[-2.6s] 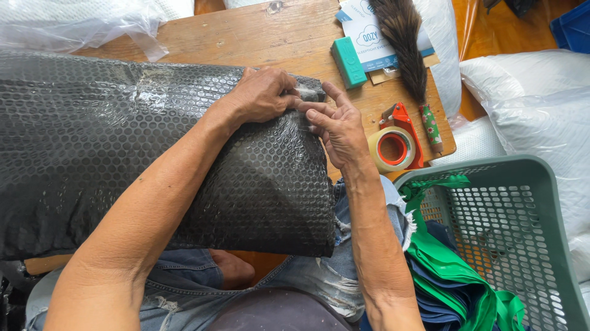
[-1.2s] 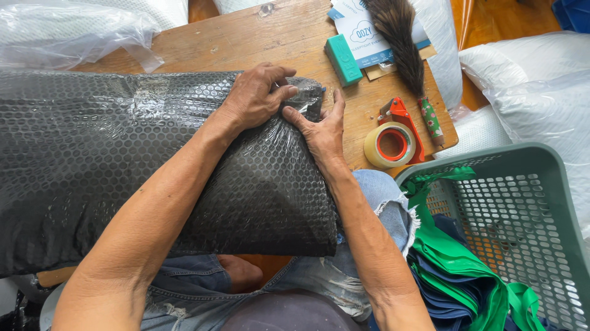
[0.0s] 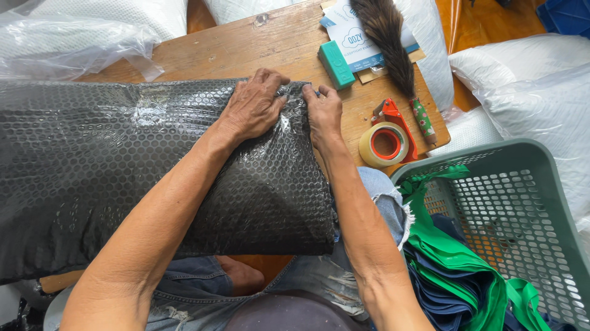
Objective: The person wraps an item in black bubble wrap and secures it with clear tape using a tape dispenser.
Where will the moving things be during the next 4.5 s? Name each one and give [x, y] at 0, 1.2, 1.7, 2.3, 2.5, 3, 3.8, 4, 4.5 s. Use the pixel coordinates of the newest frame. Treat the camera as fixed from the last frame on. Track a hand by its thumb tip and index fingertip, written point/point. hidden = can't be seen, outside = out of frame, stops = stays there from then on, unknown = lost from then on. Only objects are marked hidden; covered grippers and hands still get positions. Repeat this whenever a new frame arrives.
black bubble-wrapped package: [157, 173] [158, 171] [158, 170] [148, 176] [146, 177] [194, 152] [196, 164] [202, 166] [220, 150]
left hand: [288, 95]/[290, 84] [282, 97]/[288, 102] [294, 111]/[290, 96] [208, 20]/[206, 22] [63, 87]/outside [65, 166]/[38, 178] [103, 182]/[93, 169] [126, 182]/[109, 165] [127, 169]/[126, 174]
right hand: [302, 83]/[318, 84] [276, 125]/[314, 90] [293, 106]/[302, 102] [311, 99]/[307, 101] [287, 115]/[279, 113] [292, 46]/[301, 30] [164, 164]/[145, 120] [154, 177]/[129, 135] [139, 189]/[123, 157]

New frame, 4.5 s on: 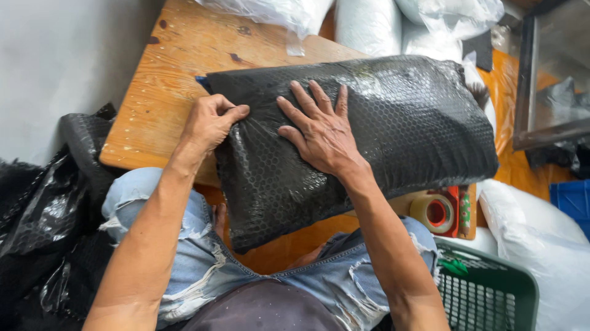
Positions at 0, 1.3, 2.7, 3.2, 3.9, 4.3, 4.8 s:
red tape dispenser with tape roll: [437, 211] [476, 231] [395, 241] [396, 238] [417, 260] [439, 259] [491, 228]
strip of clear tape: hidden hidden [345, 198] [353, 195] [375, 203] [378, 196] [382, 186]
left hand: [247, 108]/[238, 111] [342, 164]/[344, 148] [339, 176]/[333, 186] [349, 174]/[339, 182] [372, 177]/[356, 182] [416, 227]/[425, 237] [554, 279]/[543, 282]
right hand: [278, 132]/[279, 101] [460, 237]/[501, 241] [409, 252]/[400, 222] [416, 251]/[396, 219] [436, 280]/[421, 240] [449, 275]/[434, 232] [472, 238]/[504, 219]

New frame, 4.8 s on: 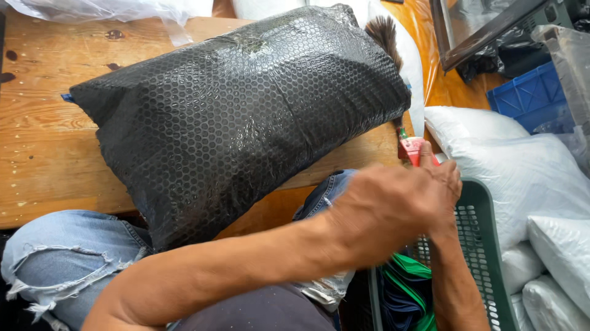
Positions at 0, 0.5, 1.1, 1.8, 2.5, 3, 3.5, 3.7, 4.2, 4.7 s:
black bubble-wrapped package: [240, 118] [240, 118] [240, 118] [240, 118] [267, 115] [261, 114] [263, 115] stops
red tape dispenser with tape roll: [418, 153] [381, 145] [296, 148] stops
strip of clear tape: [272, 150] [268, 138] [164, 117] [83, 84] [70, 43] [66, 51] [69, 43] [59, 44] [88, 127] [102, 120]
left hand: [439, 183]/[434, 189] [253, 113]/[247, 136] [132, 68]/[162, 105] outside/[32, 104] [99, 97]/[89, 106] [79, 105]/[105, 113] [124, 131]/[116, 133] [121, 124]/[114, 132] [124, 122]/[114, 137] [126, 119]/[120, 136]
right hand: [405, 168]/[429, 140] [383, 149]/[382, 137] [255, 97]/[248, 89] [109, 92]/[104, 71] [67, 69]/[70, 19] [77, 74]/[76, 33] [73, 54]/[76, 17] [66, 62]/[66, 21] [73, 116]/[58, 77] [98, 118]/[73, 73]

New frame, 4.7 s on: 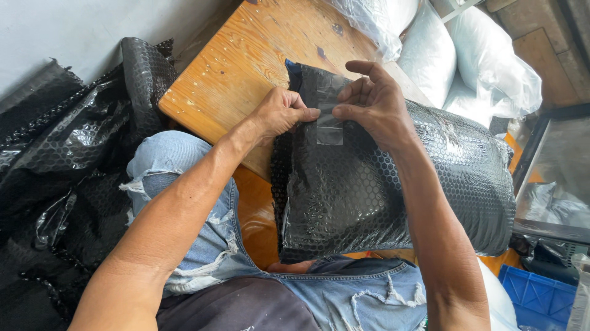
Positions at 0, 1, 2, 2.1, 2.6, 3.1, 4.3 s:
left hand: [321, 112]/[304, 117] [317, 108]/[298, 115] [314, 110]/[300, 117] [314, 110]/[299, 117] [315, 110]/[299, 118] [309, 113]/[300, 119] [324, 135]/[330, 96]
right hand: [334, 113]/[346, 68] [311, 118]/[373, 48] [307, 89]/[356, 51] [322, 77]/[358, 49] [319, 108]/[360, 54] [305, 141]/[329, 101] [347, 144]/[384, 106]

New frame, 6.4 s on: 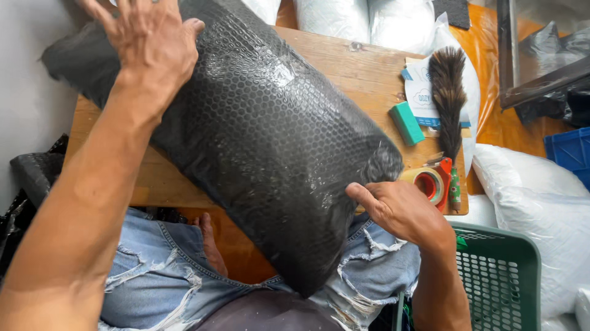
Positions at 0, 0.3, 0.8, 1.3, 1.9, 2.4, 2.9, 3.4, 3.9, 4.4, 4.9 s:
black bubble-wrapped package: [247, 129] [244, 147] [271, 114] [268, 137] [268, 155] [273, 156] [276, 145] [279, 140] [280, 133] [265, 142] [265, 142]
red tape dispenser with tape roll: [429, 186] [429, 186] [429, 186] [429, 186] [429, 186] [429, 186] [429, 186] [429, 186] [429, 178] [372, 217] [337, 227]
left hand: [200, 21]/outside [159, 120]/[99, 122] [218, 71]/[194, 44] [287, 144]/[288, 103] [275, 228]/[281, 169] [278, 187]/[305, 187] [280, 184]/[297, 183] [269, 191]/[292, 196] [285, 209]/[298, 191] [287, 177]/[328, 184] [310, 208]/[303, 186]
right hand: [348, 187]/[368, 217] [358, 111]/[367, 95] [342, 145]/[362, 124] [286, 144]/[302, 107] [276, 216]/[298, 161] [279, 247]/[279, 248] [282, 217]/[279, 219] [369, 196]/[366, 201] [438, 183]/[445, 176] [384, 215]/[396, 213] [360, 228]/[351, 219]

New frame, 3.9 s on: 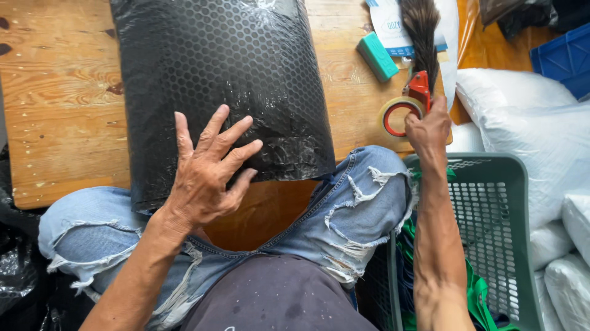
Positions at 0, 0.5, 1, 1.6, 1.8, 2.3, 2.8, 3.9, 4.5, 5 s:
black bubble-wrapped package: [221, 83] [188, 90] stops
red tape dispenser with tape roll: [407, 112] [340, 157] [309, 174] [316, 178] [310, 167] [310, 165] [338, 140] [393, 114] [370, 123] [370, 123]
strip of clear tape: hidden hidden [272, 153] [243, 159] [242, 148] [238, 141] [268, 109] [296, 180] [267, 217] [266, 264]
left hand: [251, 168]/[259, 146] [234, 131]/[290, 132] [272, 161]/[264, 141] [212, 140]/[194, 108] [207, 127]/[182, 87] [196, 117]/[169, 75] [235, 75]/[213, 22] [280, 163]/[271, 119] [212, 198]/[255, 195] [237, 227]/[256, 227]
right hand: [416, 115]/[423, 107] [352, 155]/[360, 149] [331, 174]/[316, 165] [351, 182]/[316, 172] [340, 170]/[312, 158] [342, 168]/[311, 155] [374, 148]/[347, 131] [395, 121]/[397, 108] [277, 220]/[275, 218] [279, 267]/[274, 263]

